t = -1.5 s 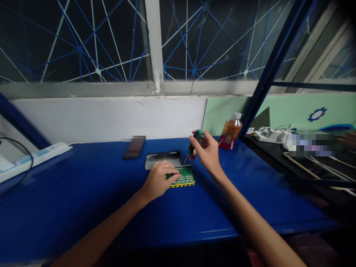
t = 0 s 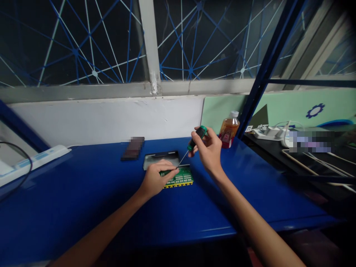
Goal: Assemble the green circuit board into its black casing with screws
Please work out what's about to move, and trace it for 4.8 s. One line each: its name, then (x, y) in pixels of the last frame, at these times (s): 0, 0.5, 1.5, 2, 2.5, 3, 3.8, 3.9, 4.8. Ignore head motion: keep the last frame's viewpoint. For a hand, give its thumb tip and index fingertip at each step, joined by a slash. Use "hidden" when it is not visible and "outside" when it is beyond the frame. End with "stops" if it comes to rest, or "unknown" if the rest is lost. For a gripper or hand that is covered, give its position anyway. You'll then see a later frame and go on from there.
right hand: (193, 133)/(195, 131) (190, 135)/(192, 131) (193, 134)/(195, 132) (196, 135)/(199, 136) (194, 137)/(196, 138) (193, 137)/(195, 136) (193, 138)/(195, 137) (191, 139)/(193, 137) (186, 146)/(188, 128)

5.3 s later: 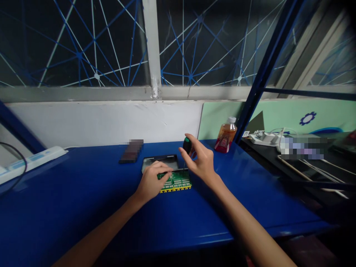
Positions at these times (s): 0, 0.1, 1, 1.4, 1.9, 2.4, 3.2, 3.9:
left hand: (171, 172)/(175, 171) (170, 172)/(175, 171) (172, 169)/(172, 173) (170, 167)/(168, 176) (171, 170)/(173, 173) (171, 171)/(174, 173) (170, 167)/(169, 175) (171, 167)/(169, 175)

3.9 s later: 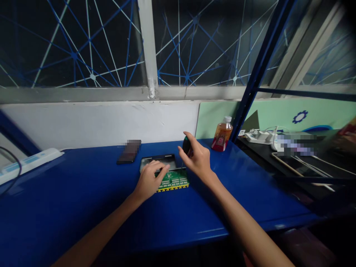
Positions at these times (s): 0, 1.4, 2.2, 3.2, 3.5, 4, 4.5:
left hand: (168, 166)/(167, 175) (168, 169)/(170, 168) (168, 167)/(170, 170) (167, 167)/(168, 169) (166, 165)/(167, 170) (168, 166)/(166, 173) (170, 169)/(167, 176)

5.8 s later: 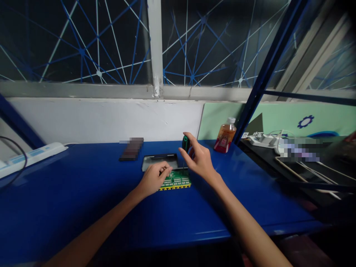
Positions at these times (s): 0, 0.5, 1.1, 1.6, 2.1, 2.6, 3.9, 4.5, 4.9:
green and black screwdriver: (185, 148) (186, 148) (186, 148) (187, 148) (191, 145) (188, 146) (187, 146) (181, 140) (163, 146)
left hand: (171, 168)/(170, 175) (171, 168)/(170, 175) (171, 168)/(170, 175) (172, 169)/(170, 177) (171, 163)/(169, 171) (166, 157)/(164, 165) (166, 157)/(166, 164) (161, 157)/(162, 155) (160, 164)/(165, 163)
right hand: (183, 150)/(184, 134) (185, 150)/(185, 134) (184, 149)/(186, 134) (185, 149)/(186, 134) (195, 139)/(203, 129) (192, 141)/(201, 133) (190, 143)/(200, 131) (177, 139)/(181, 124) (160, 147)/(161, 132)

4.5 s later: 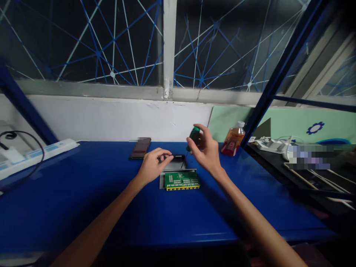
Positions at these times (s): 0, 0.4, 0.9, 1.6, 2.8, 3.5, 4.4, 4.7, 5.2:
green and black screwdriver: (192, 142) (174, 147) (174, 149) (173, 150) (170, 150) (173, 151) (175, 153) (173, 152) (170, 151)
left hand: (171, 158)/(172, 156) (171, 164)/(174, 163) (168, 167)/(174, 166) (171, 167)/(174, 166) (171, 166)/(174, 168) stops
right hand: (189, 140)/(193, 126) (172, 147)/(173, 133) (172, 151)/(172, 136) (168, 154)/(172, 136) (167, 157)/(169, 142) (165, 156)/(168, 146) stops

